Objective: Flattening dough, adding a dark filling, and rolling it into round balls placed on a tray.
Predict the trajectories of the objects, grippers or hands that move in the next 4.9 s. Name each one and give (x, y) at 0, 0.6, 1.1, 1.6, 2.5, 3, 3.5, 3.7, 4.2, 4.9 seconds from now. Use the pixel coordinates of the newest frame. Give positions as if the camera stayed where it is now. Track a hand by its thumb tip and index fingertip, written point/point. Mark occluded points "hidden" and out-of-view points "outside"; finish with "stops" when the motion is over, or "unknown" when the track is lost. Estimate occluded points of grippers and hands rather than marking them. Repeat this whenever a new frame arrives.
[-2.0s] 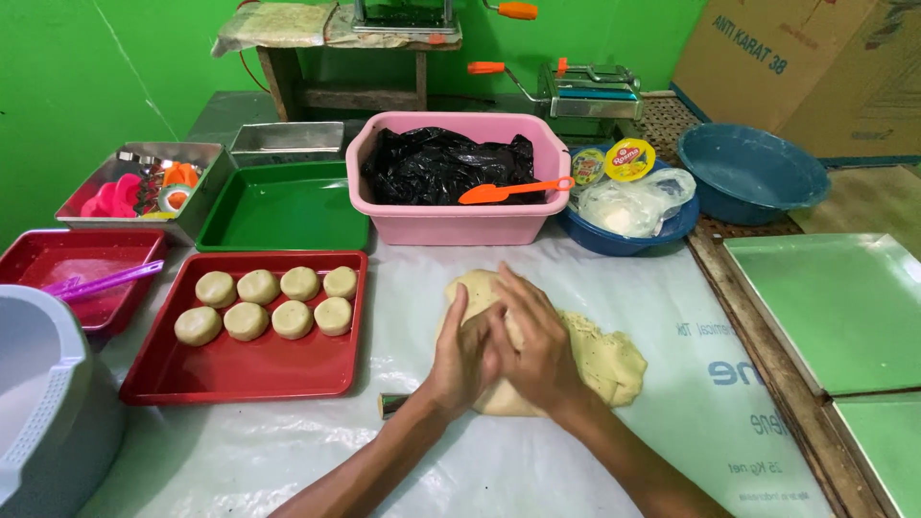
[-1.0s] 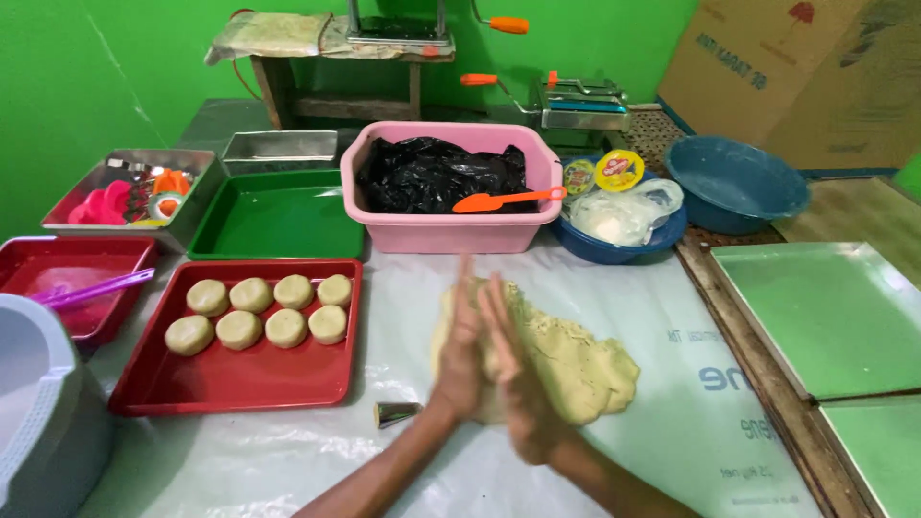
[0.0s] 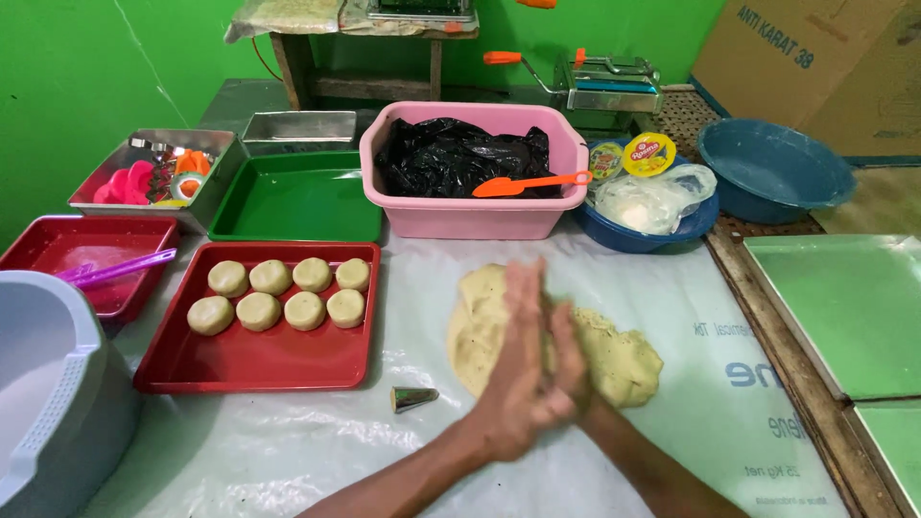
round dough ball: (548, 354) (549, 349) (558, 349) (540, 331) (517, 307) (528, 331) stops
left hand: (568, 383)/(534, 281) (558, 375)/(536, 273) (567, 377)/(541, 293) (529, 319)/(506, 277) (540, 319)/(500, 276) (539, 326)/(508, 281) (539, 334)/(511, 283) (540, 337)/(514, 282) (535, 328)/(506, 275) (529, 323)/(507, 283)
right hand: (564, 327)/(521, 279) (542, 392)/(557, 308) (594, 311)/(571, 242) (565, 342)/(549, 252) (519, 330)/(520, 291) (503, 342)/(507, 321) (509, 343)/(509, 313) (506, 346)/(498, 320) (502, 355)/(491, 318) (505, 341)/(501, 327)

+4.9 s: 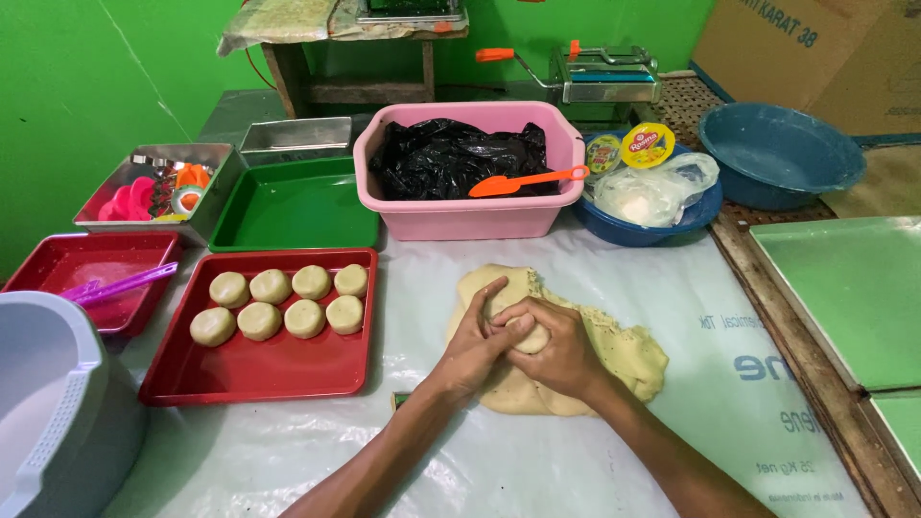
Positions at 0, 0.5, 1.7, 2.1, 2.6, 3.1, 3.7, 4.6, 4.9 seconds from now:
round dough ball: (528, 332) (499, 330) (496, 330) (493, 328) (492, 327) (500, 320) (525, 337) (518, 319) (517, 305)
left hand: (527, 321)/(505, 281) (507, 304)/(513, 288) (536, 356)/(529, 344) (533, 354)/(526, 344) (531, 347)/(522, 332) (496, 298)/(491, 283) (549, 354)/(511, 279) (503, 302)/(520, 299) (526, 321)/(525, 305)
right hand: (502, 340)/(497, 326) (496, 352)/(492, 309) (497, 337)/(474, 314) (496, 339)/(476, 318) (495, 335)/(475, 306) (485, 340)/(497, 300) (490, 344)/(501, 328) (498, 325)/(512, 305) (527, 291)/(519, 283)

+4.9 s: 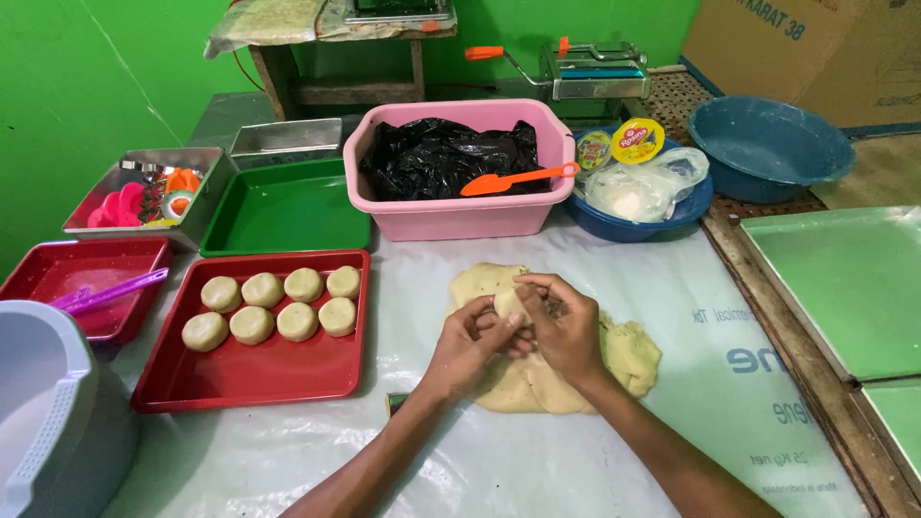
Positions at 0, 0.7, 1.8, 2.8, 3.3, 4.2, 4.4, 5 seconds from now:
round dough ball: (511, 304) (518, 326) (503, 326) (250, 370) (188, 386) (187, 373) stops
left hand: (520, 319)/(519, 304) (529, 337)/(522, 328) (525, 339)/(510, 311) (444, 345)/(441, 327) (501, 334)/(504, 319) (506, 329)/(510, 300) (516, 320)/(520, 302) (523, 307)/(502, 277)
right hand: (519, 290)/(511, 282) (491, 340)/(486, 291) (499, 353)/(480, 306) (269, 407)/(230, 354) (195, 402)/(177, 369) (462, 264)/(459, 257) (530, 266)/(530, 251) (494, 262)/(520, 271)

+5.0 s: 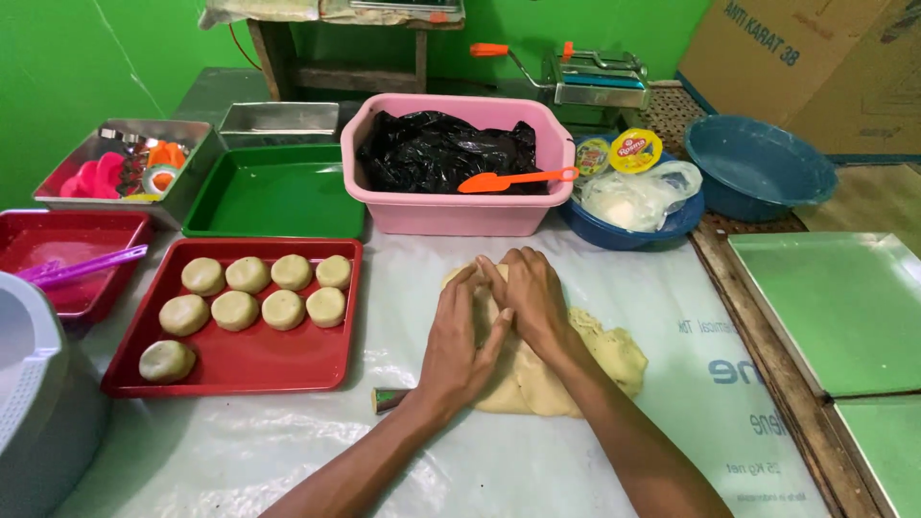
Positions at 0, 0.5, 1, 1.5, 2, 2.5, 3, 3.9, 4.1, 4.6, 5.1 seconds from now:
small lump of dough: hidden hidden (539, 262) (450, 303) (453, 313) (463, 329) (460, 333) hidden hidden hidden hidden
left hand: (508, 311)/(488, 280) (520, 326)/(488, 272) (514, 326)/(484, 274) (430, 279)/(459, 262) (469, 295)/(481, 277) (470, 294)/(475, 343) (473, 295)/(475, 340) (486, 303)/(488, 340) stops
right hand: (481, 263)/(507, 272) (500, 247)/(510, 274) (546, 240)/(542, 279) (467, 286)/(452, 281) (488, 296)/(492, 283) (495, 302)/(487, 266) (494, 295)/(486, 279) (502, 298)/(500, 279) (502, 292)/(494, 283) (507, 283)/(499, 272) (517, 273)/(505, 260)

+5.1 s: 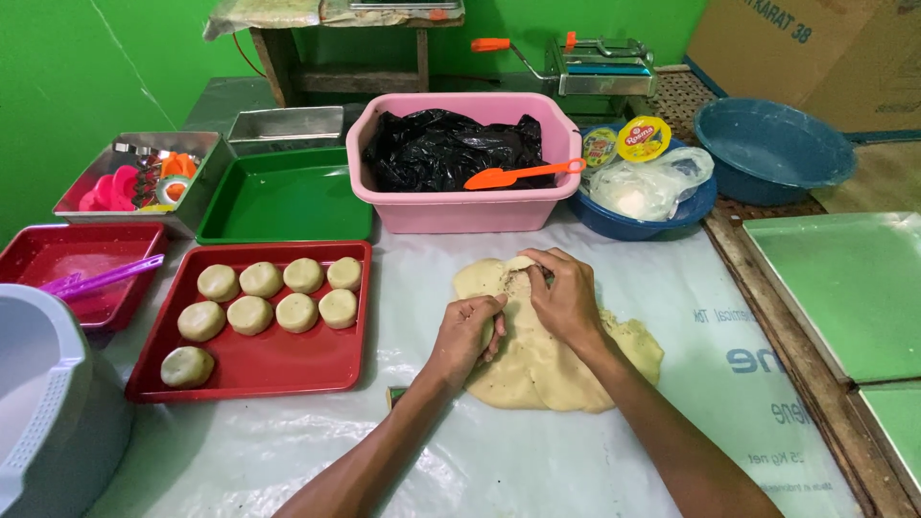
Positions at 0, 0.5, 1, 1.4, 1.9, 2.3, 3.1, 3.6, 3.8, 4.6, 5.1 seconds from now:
left hand: (502, 298)/(503, 331) (501, 297)/(505, 328) (480, 272)/(498, 293) (507, 305)/(515, 294) (519, 309)/(508, 333) (517, 310)/(507, 342) (525, 322)/(523, 319) (489, 280)/(512, 298) (508, 301)/(514, 304) (510, 294)/(489, 340) (520, 321)/(503, 331)
right hand: (531, 268)/(519, 255) (544, 257)/(534, 239) (510, 295)/(485, 268) (535, 301)/(507, 246) (521, 287)/(521, 273) (515, 283)/(507, 258) (520, 275)/(511, 269) (523, 295)/(519, 264) (498, 330)/(505, 307) (522, 284)/(515, 272) (519, 286)/(513, 275)

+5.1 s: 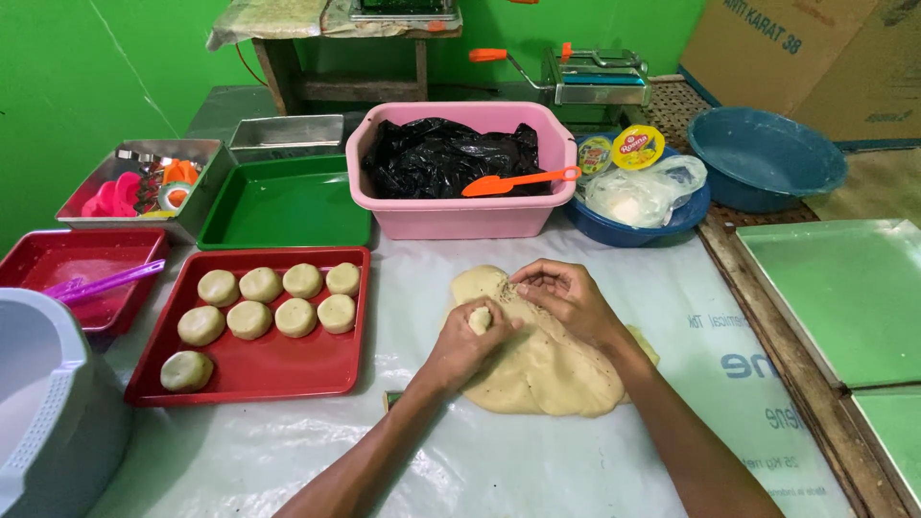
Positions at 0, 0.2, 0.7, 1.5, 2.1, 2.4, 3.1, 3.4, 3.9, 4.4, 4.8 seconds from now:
small lump of dough: (479, 321) (480, 318) (481, 320) (472, 321) hidden hidden (503, 320) (469, 324) (474, 323) hidden hidden
left hand: (518, 325)/(500, 335) (513, 317)/(515, 310) (517, 318)/(518, 320) (499, 300)/(478, 343) (453, 284)/(519, 305) (445, 277)/(530, 310) (468, 289)/(512, 289) (459, 283)/(499, 274) (506, 311)/(514, 308) (493, 295)/(490, 351) (496, 296)/(486, 350)
right hand: (517, 290)/(511, 280) (516, 291)/(509, 282) (515, 292)/(510, 283) (513, 292)/(510, 283) (461, 354)/(465, 295) (503, 295)/(501, 303) (511, 305)/(489, 310) (469, 337)/(464, 276) (508, 293)/(507, 270) (521, 297)/(514, 285) (520, 291)/(513, 284)

